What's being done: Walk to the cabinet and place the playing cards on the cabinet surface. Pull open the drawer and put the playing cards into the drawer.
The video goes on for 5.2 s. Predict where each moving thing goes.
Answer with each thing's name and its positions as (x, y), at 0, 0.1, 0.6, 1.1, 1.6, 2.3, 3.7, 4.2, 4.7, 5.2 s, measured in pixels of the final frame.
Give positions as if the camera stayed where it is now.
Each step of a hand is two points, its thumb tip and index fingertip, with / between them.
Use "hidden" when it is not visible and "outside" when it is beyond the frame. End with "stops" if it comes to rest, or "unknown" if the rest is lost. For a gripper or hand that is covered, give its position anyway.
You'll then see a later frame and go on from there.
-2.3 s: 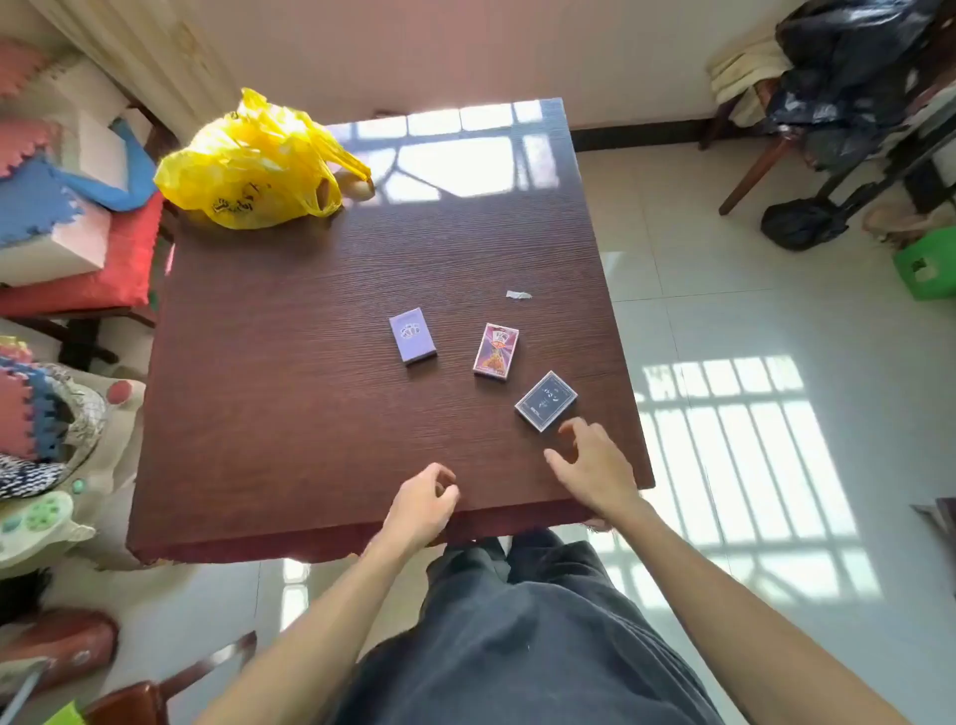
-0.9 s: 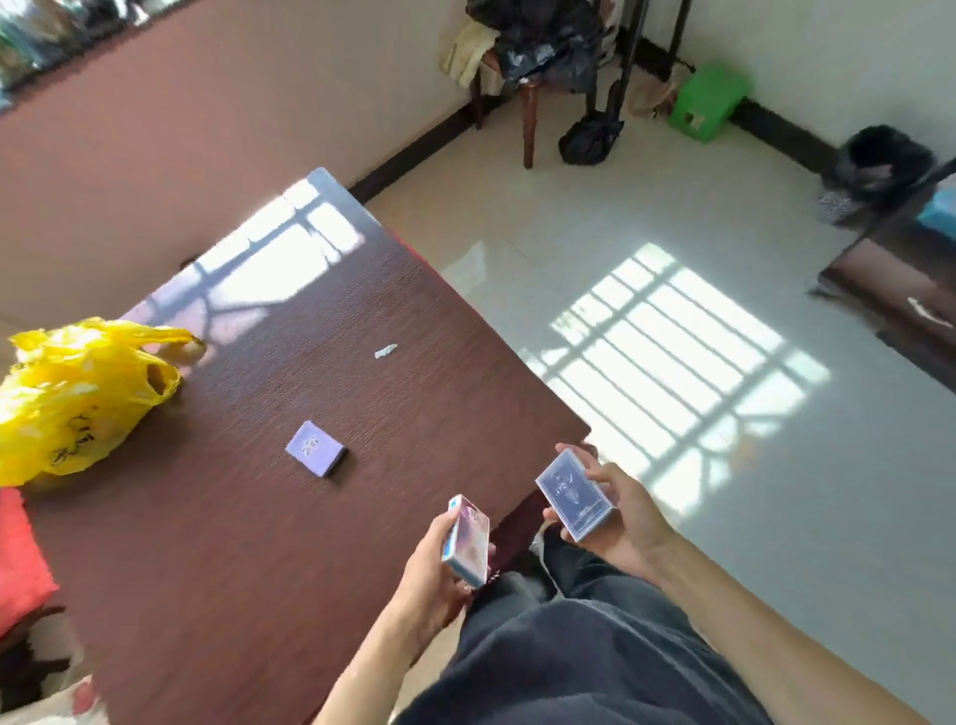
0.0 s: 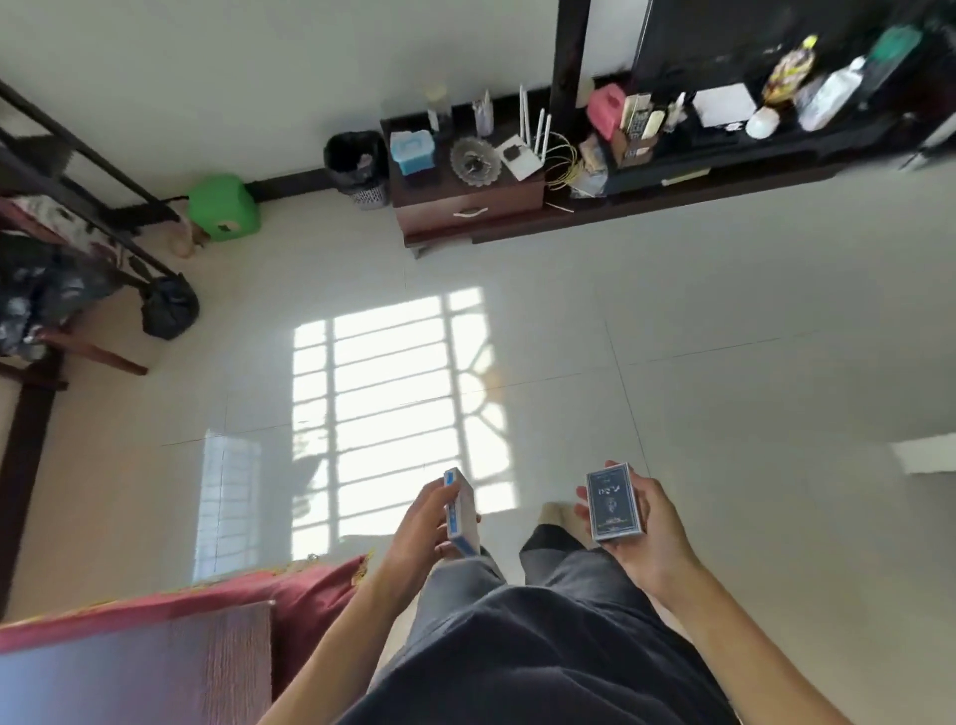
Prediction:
dark blue playing card box: (612, 502) (624, 473) (621, 326) (587, 200) (539, 120) (471, 122) (440, 180) stops
pink illustrated playing card box: (462, 511) (476, 481) (466, 344) (479, 187) (444, 152) (406, 126) (418, 189) stops
left hand: (455, 489)/(463, 489) (471, 460)/(476, 462) (460, 324)/(469, 341) (476, 159)/(482, 192) (438, 133)/(443, 151) (406, 105)/(400, 126) (412, 176)/(394, 180) (405, 196)/(402, 204) (433, 213)/(426, 208) (446, 226)/(438, 230)
right hand: (623, 479)/(601, 476) (638, 446)/(613, 442) (628, 297)/(612, 301) (591, 167)/(579, 175) (532, 75)/(531, 100) (458, 98)/(463, 101) (439, 182)/(439, 174) (469, 225)/(469, 218) (468, 239)/(470, 231) (503, 223)/(511, 214)

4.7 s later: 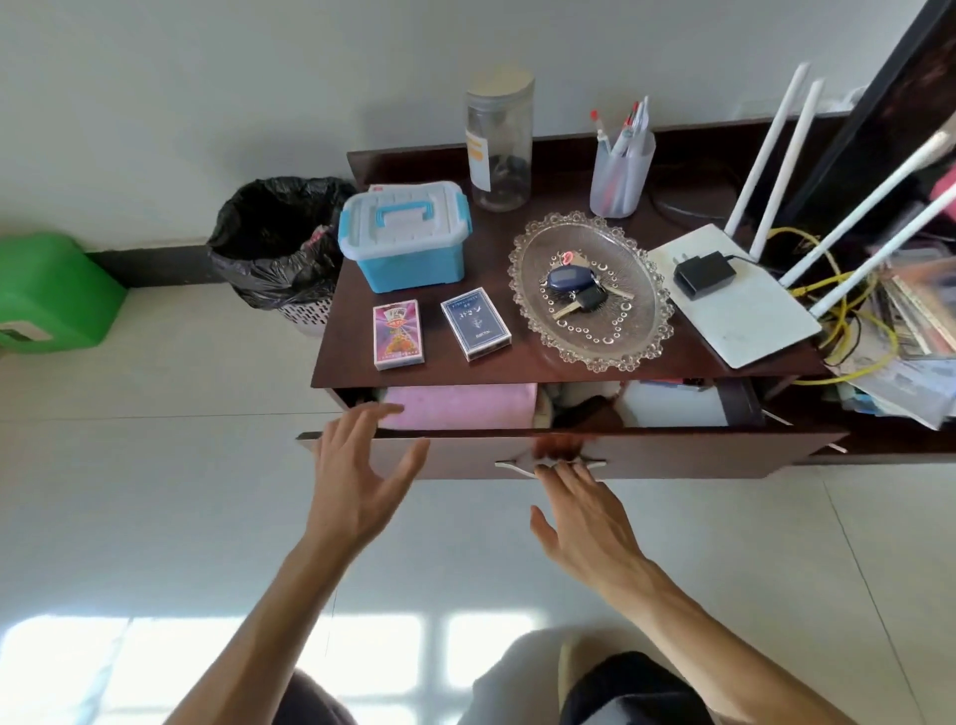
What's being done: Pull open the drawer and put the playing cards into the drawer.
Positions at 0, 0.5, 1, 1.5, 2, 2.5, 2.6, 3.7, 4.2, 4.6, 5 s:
dark blue playing card box: (475, 323) (475, 323) (475, 323) (475, 323) (475, 323) (466, 326) (463, 319) (696, 514) (702, 491) stops
brown wooden drawer with metal handle: (556, 451) (563, 506) (565, 548) (567, 591) (544, 589) (535, 585) (537, 585) (554, 585) (554, 584) (554, 585) (542, 589)
left hand: (421, 445)/(401, 413) (462, 498)/(435, 486) (456, 540)/(436, 523) (457, 597)/(432, 570) (458, 592)/(429, 571) (459, 590)/(428, 569) (459, 590)/(428, 569) (458, 593)/(425, 569) (457, 593)/(425, 570) (456, 593)/(423, 572) (459, 591)/(432, 571)
right hand: (534, 511)/(539, 474) (682, 514)/(708, 475) (703, 549)/(723, 528) (708, 599)/(716, 569) (498, 374)/(472, 318) (473, 368)/(440, 295) (464, 366)/(438, 285) (668, 515)/(715, 507) (700, 522)/(711, 485) (729, 516)/(720, 496) (559, 453)/(553, 421)

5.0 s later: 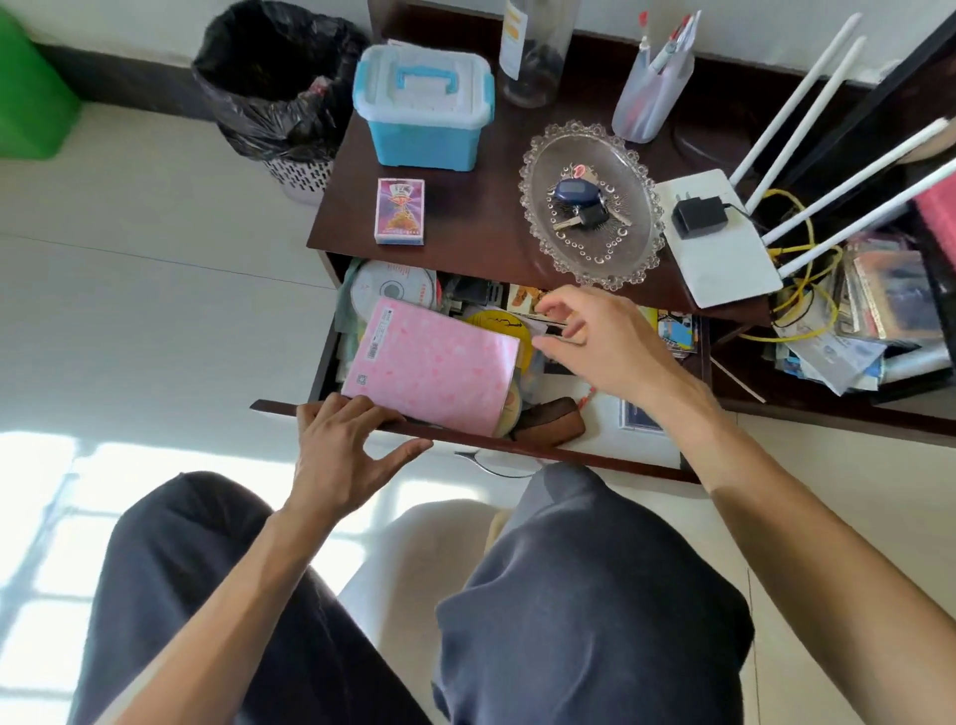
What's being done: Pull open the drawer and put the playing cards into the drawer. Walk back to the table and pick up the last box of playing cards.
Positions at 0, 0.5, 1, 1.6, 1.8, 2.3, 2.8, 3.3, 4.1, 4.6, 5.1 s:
pink illustrated playing card box: (400, 209) (396, 211) (424, 239) (629, 434) (640, 441) (637, 441) (639, 441) (665, 443) (665, 443) hidden hidden
left hand: (428, 443)/(403, 427) (429, 440)/(406, 419) (426, 442)/(402, 425) (424, 446)/(401, 427) (426, 446)/(402, 428) (426, 446)/(402, 428) (424, 445)/(401, 426) (354, 471)/(348, 463) unknown
right hand: (536, 344)/(536, 317) (393, 253)/(381, 173) (418, 278)/(408, 203) (599, 448)/(634, 435) (614, 453)/(654, 433) (613, 450)/(663, 410) (621, 453)/(654, 437) (647, 443)/(642, 450) unknown

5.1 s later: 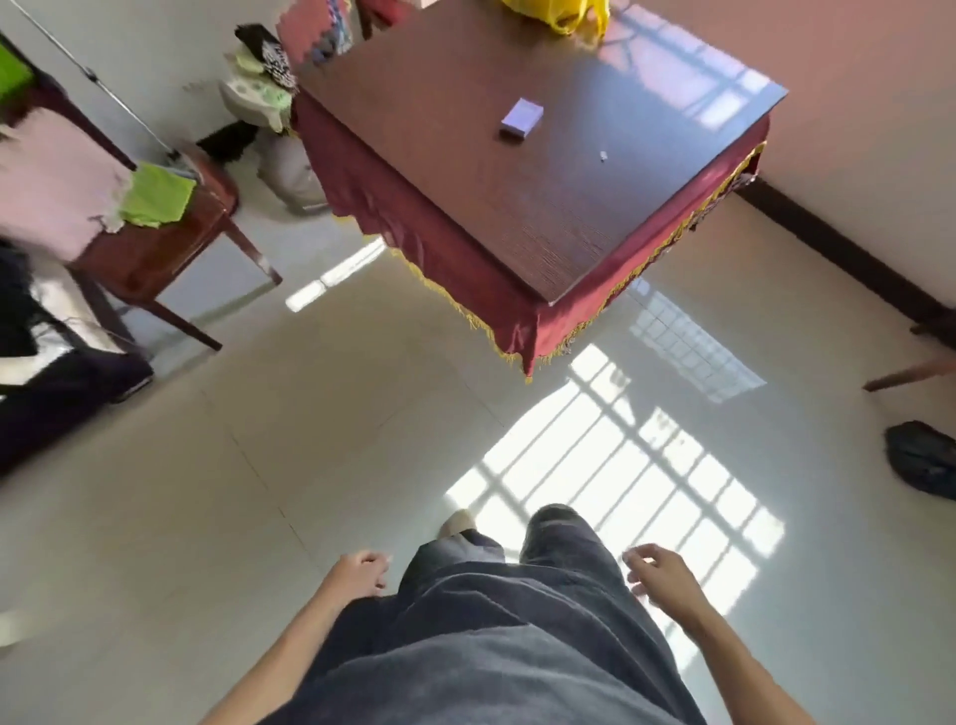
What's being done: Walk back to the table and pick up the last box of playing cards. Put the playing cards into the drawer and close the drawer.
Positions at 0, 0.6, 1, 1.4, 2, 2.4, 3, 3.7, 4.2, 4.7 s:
lavender playing card box: (521, 117) (521, 117) (521, 117) (521, 117) (521, 117) (522, 117) (522, 124) (419, 242) (285, 389) (304, 543)
left hand: (387, 566)/(386, 577) (319, 412)/(325, 421) (274, 328)/(275, 334) (283, 197)/(284, 204) (332, 149)/(332, 157) (341, 134)/(341, 142) (338, 119)/(339, 125) (346, 160)/(343, 167) (406, 262)/(405, 266) (421, 339)/(419, 339)
right hand: (630, 566)/(625, 574) (516, 354)/(519, 364) (448, 251)/(448, 259) (439, 289)/(427, 283) (466, 157)/(466, 163) (496, 97)/(530, 96) (498, 105)/(523, 99) (427, 215)/(418, 209) (277, 386)/(297, 376) (310, 558)/(337, 524)

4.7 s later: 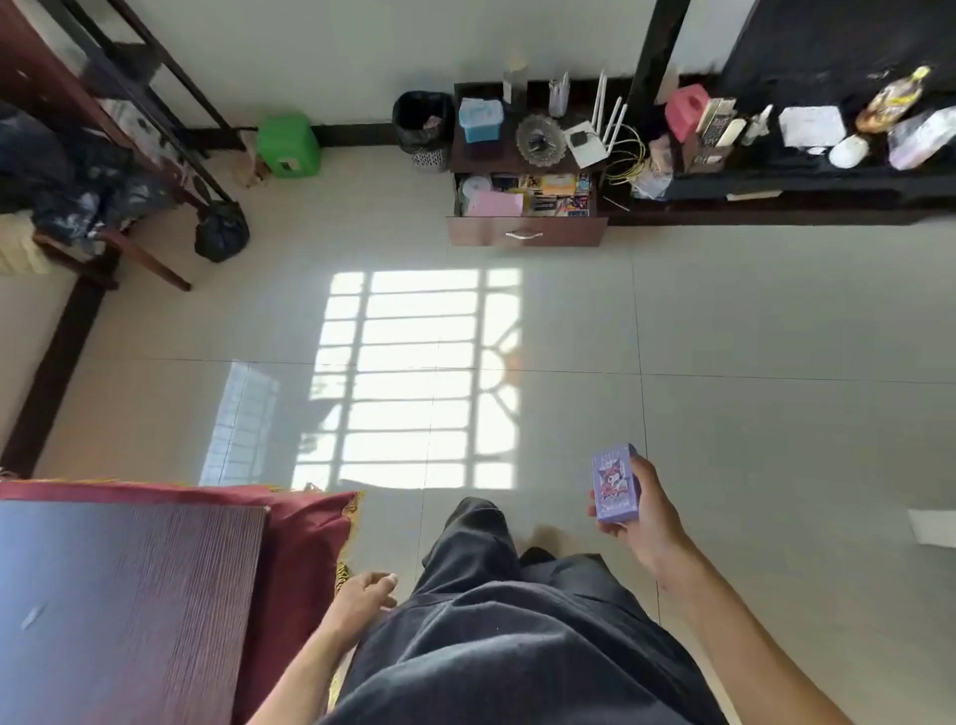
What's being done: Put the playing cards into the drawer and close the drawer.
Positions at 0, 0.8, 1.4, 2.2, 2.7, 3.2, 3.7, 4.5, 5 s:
lavender playing card box: (614, 484) (620, 270) (627, 150) (594, 102) (574, 188) (573, 223) stops
left hand: (389, 584)/(392, 591) (472, 248)/(473, 255) (462, 221)/(464, 233) (518, 138)/(520, 142) (520, 201)/(518, 202) (523, 215)/(518, 217) (523, 215)/(516, 219) (512, 208)/(511, 208) (468, 216)/(456, 221)
right hand: (608, 449)/(579, 472) (632, 238)/(612, 260) (637, 111)/(622, 140) (593, 76)/(594, 89) (569, 184)/(571, 175) (575, 227)/(566, 217) (579, 222)/(566, 225) (570, 210)/(568, 206) unknown

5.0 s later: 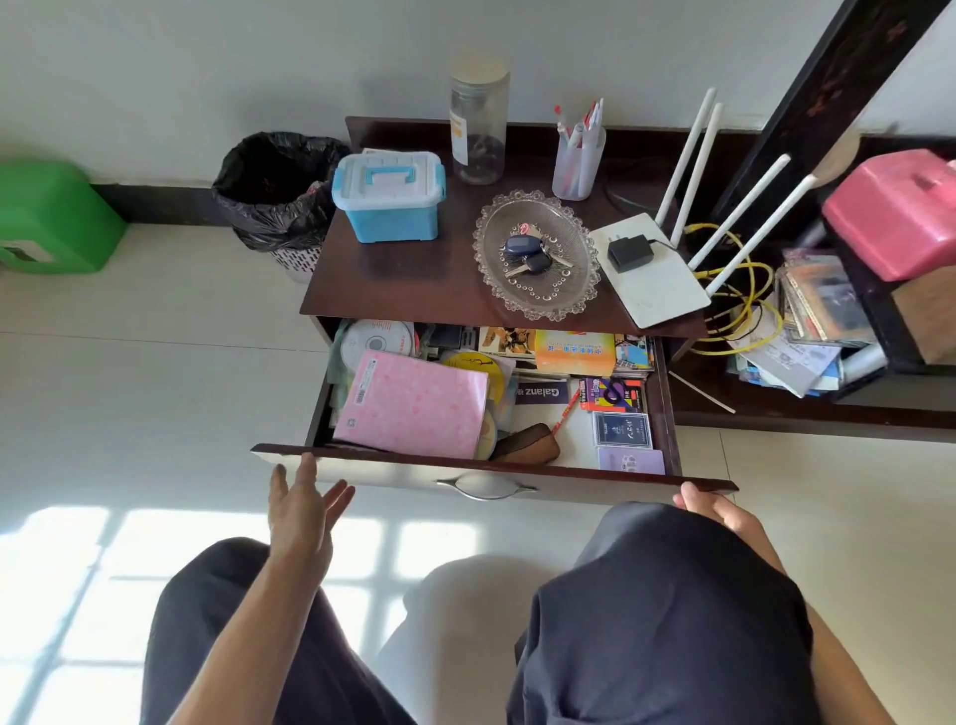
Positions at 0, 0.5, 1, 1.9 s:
brown wooden drawer with metal handle: (488, 480) (493, 474) (498, 459) (499, 368)
left hand: (310, 458)/(285, 456) (318, 453)/(301, 445) (322, 435)/(336, 424) (348, 352)/(349, 339)

